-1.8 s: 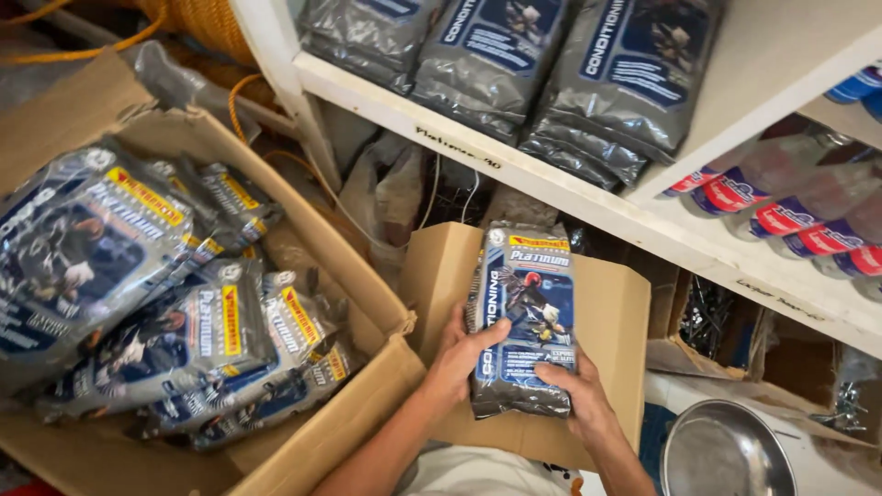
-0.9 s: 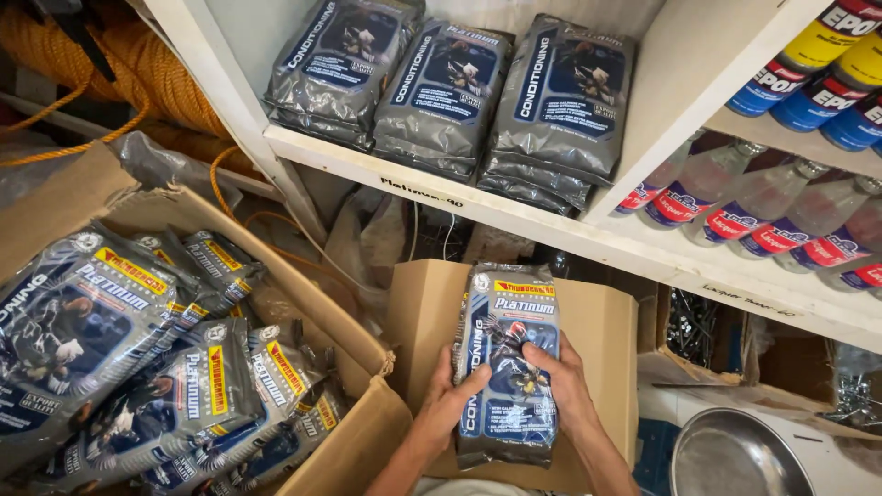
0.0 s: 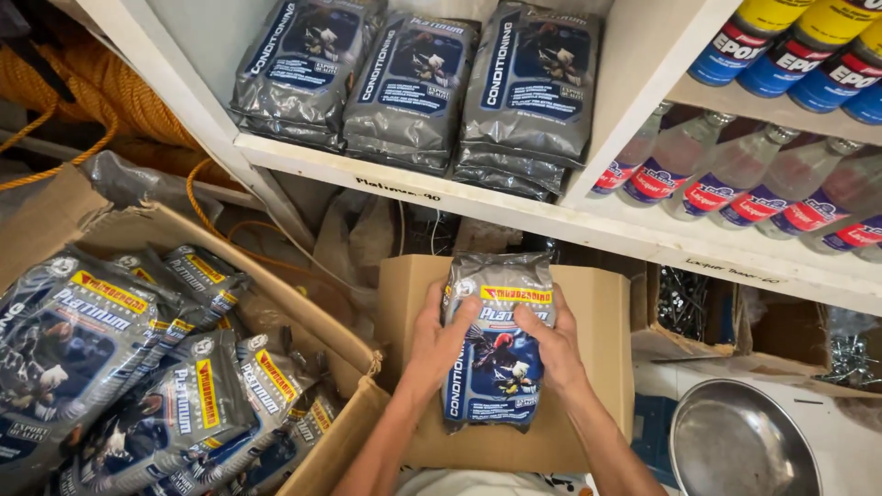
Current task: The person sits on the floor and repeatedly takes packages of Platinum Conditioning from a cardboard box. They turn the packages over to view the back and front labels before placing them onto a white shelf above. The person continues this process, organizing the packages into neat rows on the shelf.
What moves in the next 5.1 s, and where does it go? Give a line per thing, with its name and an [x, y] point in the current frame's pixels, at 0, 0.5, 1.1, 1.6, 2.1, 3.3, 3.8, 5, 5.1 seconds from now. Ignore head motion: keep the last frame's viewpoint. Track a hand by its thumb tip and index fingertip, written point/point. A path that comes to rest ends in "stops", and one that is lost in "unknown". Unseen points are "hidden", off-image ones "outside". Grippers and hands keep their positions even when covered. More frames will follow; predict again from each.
gray and blue Platinum Conditioning package: [496, 342] [493, 337] [486, 320] stops
left hand: [475, 300]/[468, 280] [474, 270]/[473, 273] [461, 239]/[466, 241] [488, 266]/[432, 223] [475, 257]/[463, 237] [472, 252]/[463, 239] stops
right hand: [520, 309]/[522, 280] [524, 269]/[516, 265] [508, 235]/[500, 228] [494, 239]/[507, 219] [483, 305]/[491, 252] [518, 298]/[536, 256] [489, 327]/[503, 275] [486, 305]/[494, 258] [502, 283]/[519, 243]

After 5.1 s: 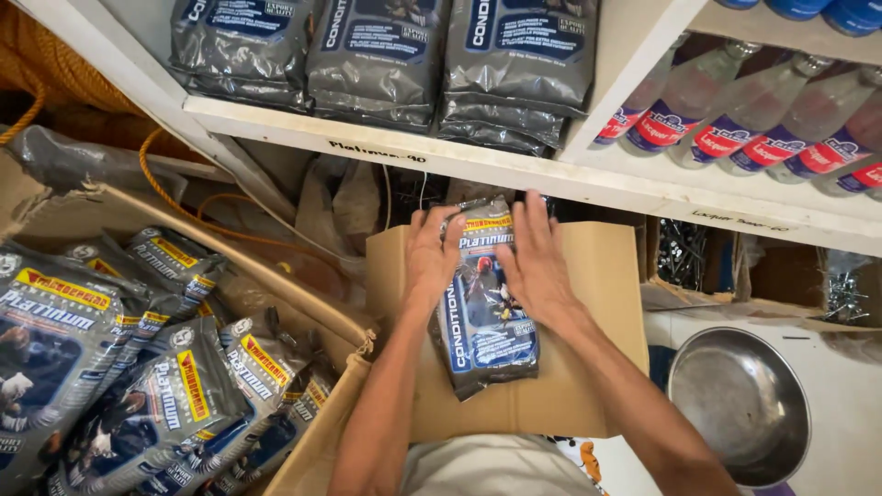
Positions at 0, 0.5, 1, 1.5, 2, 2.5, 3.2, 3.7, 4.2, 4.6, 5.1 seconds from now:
gray and blue Platinum Conditioning package: [485, 296] [485, 301] [480, 301] [479, 302] [464, 291] [457, 283] [358, 108] [362, 58] [377, 18] outside outside
left hand: [460, 220]/[454, 211] [454, 242]/[412, 214] [453, 311]/[430, 285] [462, 302]/[449, 285] [440, 306]/[438, 288] [435, 294]/[435, 276] [307, 74]/[331, 74] [305, 2]/[324, 5] outside [347, 1]/outside outside
right hand: [496, 253]/[514, 208] [507, 299]/[525, 258] [503, 293]/[523, 252] [500, 303]/[520, 255] [504, 307]/[529, 243] [487, 279]/[482, 263] [413, 223]/[440, 155] [389, 168]/[417, 115] [378, 118]/[413, 83] [379, 92]/[409, 64] [381, 100]/[399, 43]

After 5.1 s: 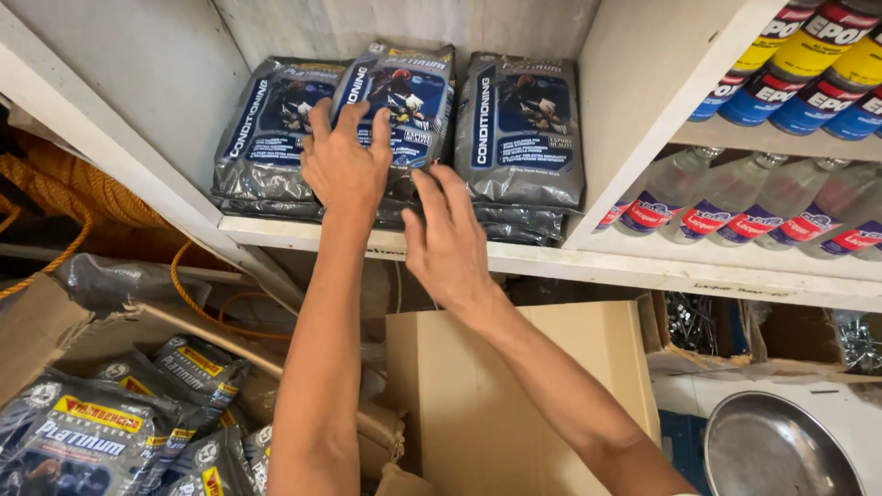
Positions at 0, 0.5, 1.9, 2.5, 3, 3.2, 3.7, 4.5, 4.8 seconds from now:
gray and blue Platinum Conditioning package: [394, 113] [395, 109] [374, 122] stops
gray and blue Platinum Conditioning package: [76, 448] [76, 448] [76, 448] [76, 448] [70, 445] [74, 456] [90, 445] [186, 422] [194, 413]
left hand: [384, 117]/[362, 107] [397, 133]/[368, 111] [243, 332]/[235, 316] [150, 368]/[127, 357] outside outside outside outside [32, 483]/outside
right hand: [408, 214]/[424, 171] [416, 207]/[419, 184] [362, 391]/[351, 381] [308, 477]/[292, 463] [177, 460]/[153, 409] [162, 457]/[154, 385] [175, 423]/[159, 376] [212, 448]/[206, 440] [192, 440]/[176, 438]

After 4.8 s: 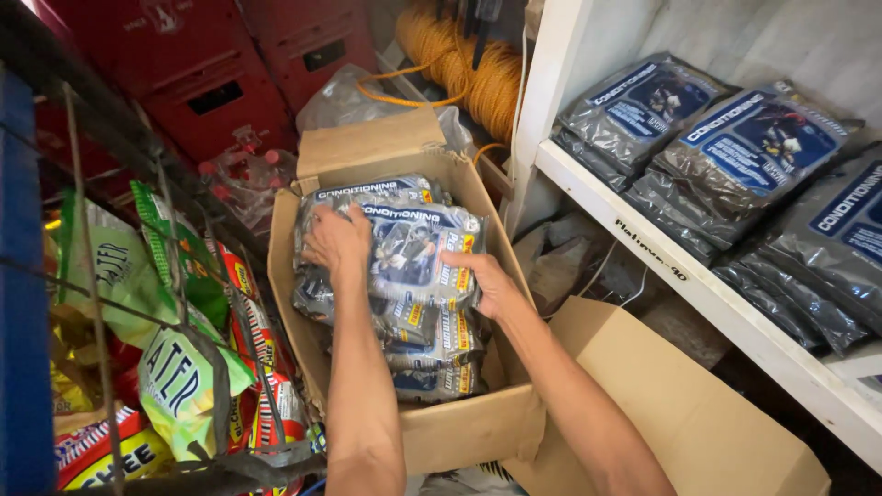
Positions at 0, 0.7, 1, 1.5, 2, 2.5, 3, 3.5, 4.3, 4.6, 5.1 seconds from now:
gray and blue Platinum Conditioning package: [402, 252] [482, 253] [538, 236] [543, 241] [594, 300] [599, 308] [615, 325] [633, 350] [662, 374] [664, 376] [702, 382]
left hand: [355, 207]/[324, 212] [417, 189]/[399, 169] [415, 179]/[426, 169] [476, 203]/[512, 202] [542, 233]/[576, 241] [552, 243]/[584, 241] [583, 265]/[609, 257] [566, 252]/[614, 264] [640, 329]/[627, 268] [644, 331]/[632, 271] [667, 397]/[643, 276]
right hand: [446, 256]/[433, 248] [517, 289]/[513, 258] [577, 293]/[577, 255] [580, 311]/[587, 268] [612, 341]/[656, 246] [615, 353]/[667, 249] [622, 334]/[673, 251] [653, 358]/[728, 280] [685, 371]/[732, 322] [699, 377]/[744, 331] [761, 378]/[810, 337]

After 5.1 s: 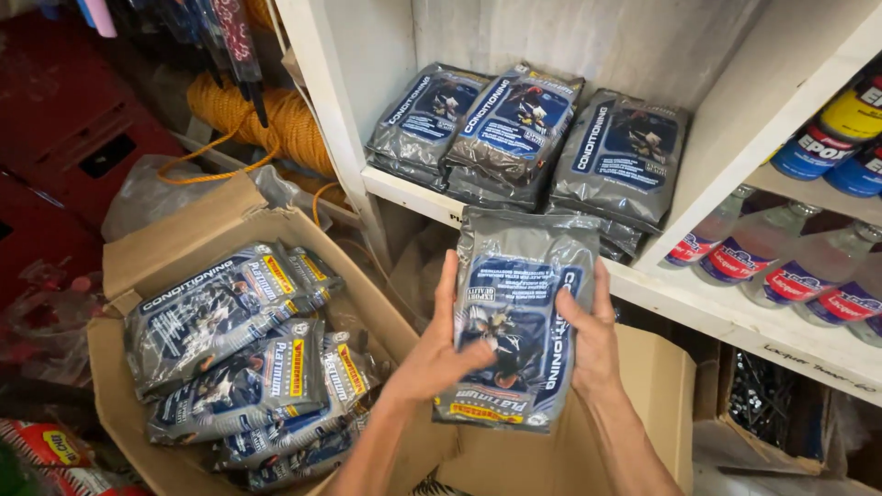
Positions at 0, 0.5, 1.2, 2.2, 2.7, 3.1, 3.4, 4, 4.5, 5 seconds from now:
gray and blue Platinum Conditioning package: [517, 320] [526, 338] [546, 358] [546, 336] [552, 323] [565, 362] [561, 369] [555, 370] stops
left hand: [494, 345]/[449, 253] [515, 366]/[463, 266] [524, 361]/[482, 277] [530, 347]/[487, 267] [533, 329]/[492, 259] [516, 326]/[521, 298] [521, 328]/[537, 325] [511, 317]/[526, 316] [503, 303]/[534, 308] [515, 312]/[535, 304]
right hand: [559, 296]/[583, 248] [588, 317]/[576, 266] [630, 366]/[598, 311] [636, 367]/[597, 308] [588, 368]/[606, 298] [588, 373]/[591, 325] [599, 357]/[585, 334] [604, 346]/[580, 335] [602, 349]/[584, 332] [605, 337]/[584, 323]

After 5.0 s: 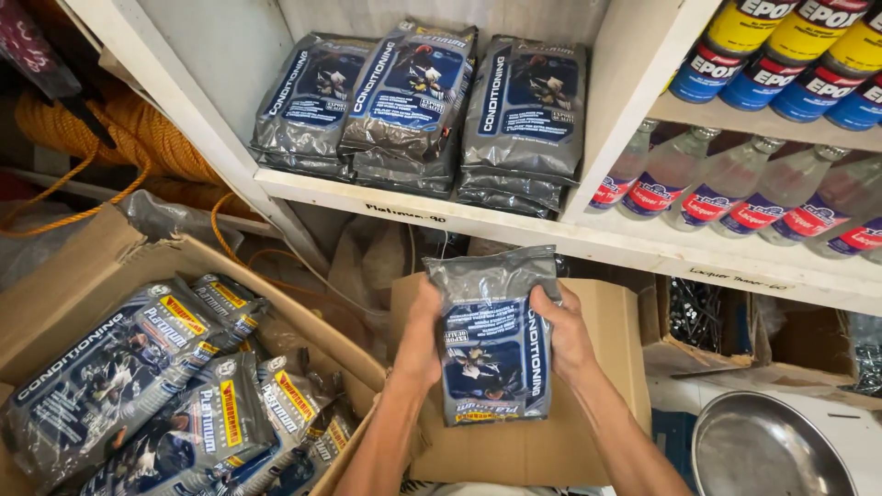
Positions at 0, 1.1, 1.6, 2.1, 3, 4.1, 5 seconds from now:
gray and blue Platinum Conditioning package: [493, 338] [521, 274] [463, 282] [454, 311] [455, 308] [486, 296] [484, 297]
left hand: [442, 288]/[464, 272] [532, 411]/[529, 377] [417, 328]/[428, 287] [379, 325]/[411, 289] [409, 315]/[429, 283] [467, 313]/[426, 277] [451, 301]/[434, 284]
right hand: [537, 290]/[518, 279] [644, 266]/[600, 223] [650, 303]/[619, 259] [514, 365]/[522, 300] [493, 346]/[503, 265] [529, 299]/[560, 259] [543, 281]/[543, 271]

